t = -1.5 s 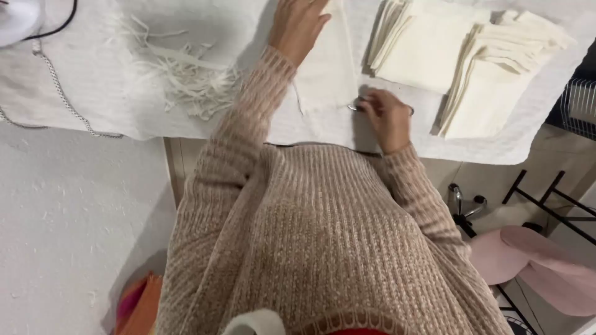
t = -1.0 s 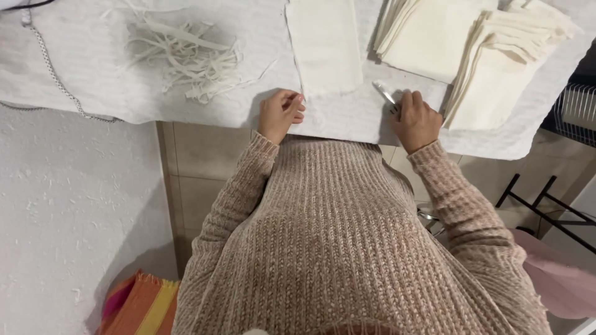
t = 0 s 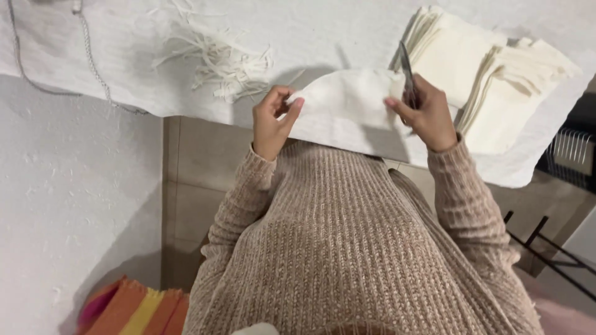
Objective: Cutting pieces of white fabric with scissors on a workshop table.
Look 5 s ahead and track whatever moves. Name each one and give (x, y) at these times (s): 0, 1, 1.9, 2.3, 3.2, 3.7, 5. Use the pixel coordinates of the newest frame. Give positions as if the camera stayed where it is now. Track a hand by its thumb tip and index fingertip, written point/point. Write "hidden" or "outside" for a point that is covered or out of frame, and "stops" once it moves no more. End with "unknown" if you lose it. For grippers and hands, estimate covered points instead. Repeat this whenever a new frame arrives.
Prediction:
metal scissors: (409, 79) (350, 179) (323, 167) (323, 172) (325, 161) (326, 158) (328, 148)
white fabric piece: (346, 95) (365, 109) (360, 113) (359, 114) (362, 114) (363, 112) (363, 119)
left hand: (300, 98)/(297, 93) (321, 138)/(318, 134) (315, 145)/(315, 143) (314, 146)/(314, 144) (313, 150)/(316, 149) (311, 141)/(310, 139) (316, 132)/(316, 132)
right hand: (386, 102)/(402, 101) (341, 193)/(344, 179) (310, 177)/(320, 183) (308, 181)/(320, 188) (309, 167)/(319, 175) (311, 164)/(320, 171) (313, 155)/(320, 167)

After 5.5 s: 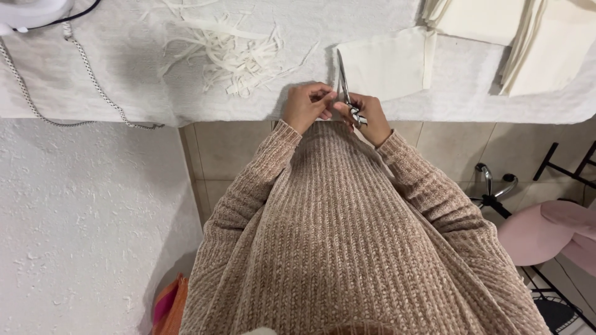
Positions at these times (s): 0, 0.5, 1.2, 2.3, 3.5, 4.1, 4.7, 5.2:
metal scissors: (347, 93) (347, 91) (412, 91) (447, 50) (379, 124) (382, 117) (377, 125) (374, 121)
white fabric piece: (386, 65) (387, 67) (388, 67) (383, 2) (351, 44) (351, 44) (349, 48) (357, 48)
thin white fabric strip: (335, 76) (333, 74) (283, 67) hidden hidden hidden hidden hidden
left hand: (330, 95)/(333, 93) (331, 96)/(333, 94) (286, 70)/(283, 69) (328, 20)/(329, 5) (309, 77)/(309, 52) (331, 97)/(331, 85) (340, 91)/(340, 90) (350, 95)/(349, 93)
right hand: (334, 101)/(343, 113) (334, 99)/(346, 112) (404, 72)/(412, 70) (426, 21)/(443, 18) (367, 122)/(370, 115) (372, 128)/(375, 126) (372, 137)/(374, 139) (367, 132)/(369, 134)

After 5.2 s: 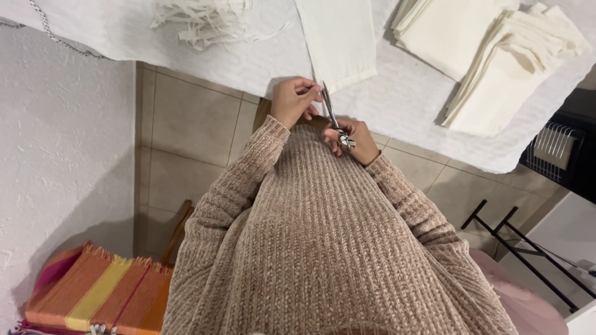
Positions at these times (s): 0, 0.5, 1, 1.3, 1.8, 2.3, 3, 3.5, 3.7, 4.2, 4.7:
metal scissors: (334, 121) (335, 118) (334, 113) (335, 113) (336, 107) (336, 98) (337, 87) (334, 75) (334, 70) (332, 61) (334, 53)
white fabric piece: (337, 37) (339, 40) (337, 39) (336, 38) (340, 42) (342, 43) (345, 44) (345, 41) (346, 40) (346, 38) (350, 34)
left hand: (318, 88)/(317, 87) (317, 89)/(317, 88) (318, 91)/(318, 89) (317, 92)/(318, 88) (319, 97)/(320, 95) (321, 100)/(322, 98) (325, 104)/(322, 102) (320, 109)/(321, 106) (320, 109)/(323, 108) (321, 111)/(324, 108) (325, 113)/(325, 110)
right hand: (325, 130)/(327, 132) (324, 129)/(328, 128) (322, 124)/(327, 124) (321, 123)/(326, 124) (318, 117)/(326, 120) (322, 107)/(326, 112) (319, 96)/(325, 103) (318, 84)/(327, 94) (317, 80)/(325, 90) (313, 71)/(324, 81) (314, 63)/(324, 71)

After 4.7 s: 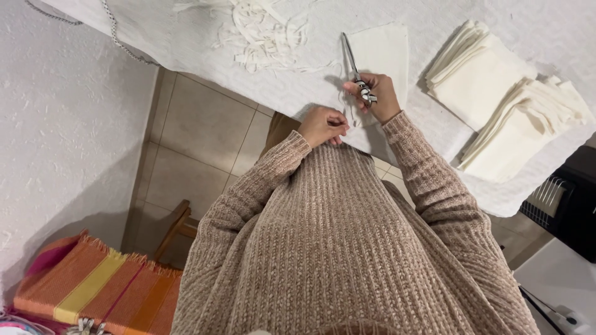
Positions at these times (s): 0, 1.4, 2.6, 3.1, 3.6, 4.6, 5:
metal scissors: (358, 75) hidden (430, 126) (430, 126) (430, 126) (421, 139) (416, 122)
white fabric piece: (381, 61) (414, 6) outside hidden hidden hidden hidden
white fabric piece: hidden hidden (537, 29) (523, 42) (467, 69) (354, 99) (344, 89)
left hand: (344, 130)/(345, 127) outside (497, 32)/outside (495, 36)/(503, 20) (426, 22)/(435, 13) (326, 109)/(337, 82) (343, 161)/(357, 132)
right hand: (343, 83)/(351, 91) (406, 44)/(428, 7) (564, 21)/(573, 16) (499, 68)/(511, 50) (492, 85)/(504, 79) (406, 144)/(430, 139) (415, 135)/(422, 127)

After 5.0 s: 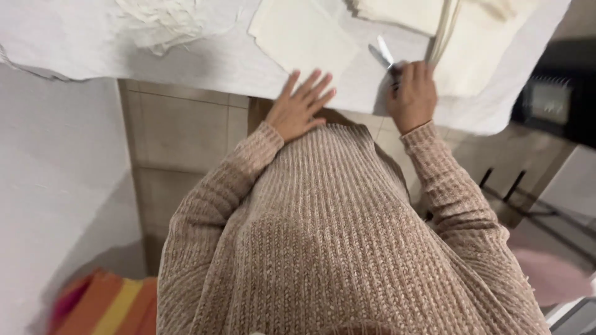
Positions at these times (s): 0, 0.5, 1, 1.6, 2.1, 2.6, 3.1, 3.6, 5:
metal scissors: (392, 67) (384, 67) (359, 102) (358, 101) (358, 99) (362, 104) (361, 99) (360, 94) (360, 80)
white fabric piece: (303, 35) (303, 35) (324, 47) (326, 46) (329, 44) (330, 43) (332, 43) (335, 41) (344, 33)
left hand: (329, 122)/(335, 86) (310, 97)/(310, 83) (320, 97)/(320, 88) (331, 91)/(329, 87) (333, 91)/(333, 89) (333, 88)/(334, 87) (336, 91)/(337, 91) (340, 91)/(339, 89) (351, 95)/(350, 96)
right hand: (395, 76)/(400, 64) (394, 77)/(382, 70) (357, 127)/(356, 118) (358, 127)/(356, 119) (354, 122)/(356, 115) (353, 125)/(359, 119) (356, 120)/(362, 117) (354, 115)/(362, 114) (346, 102)/(360, 105)

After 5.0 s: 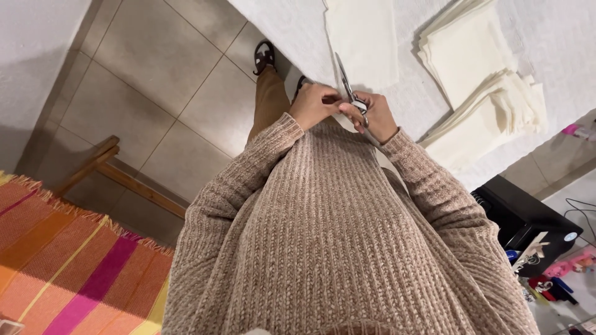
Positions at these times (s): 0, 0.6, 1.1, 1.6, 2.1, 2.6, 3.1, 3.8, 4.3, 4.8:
metal scissors: (351, 93) (349, 85) (345, 72) (342, 62) (343, 55) (407, 73) (373, 57) (346, 83) (365, 93) (413, 66)
white fabric piece: (363, 39) (364, 41) (365, 38) (364, 34) (364, 32) (343, 34) (328, 35) (304, 36) (295, 50) (342, 74)
thin white fabric strip: hidden hidden (331, 67) (330, 63) (337, 84) (306, 28) outside outside hidden hidden
right hand: (338, 105)/(350, 114) (337, 96)/(348, 105) (333, 82)/(344, 92) (329, 73)/(341, 84) (330, 69)/(341, 75) (398, 73)/(403, 66) (356, 59)/(370, 54) (338, 81)/(349, 77) (345, 93)/(356, 85) (368, 75)/(395, 72)

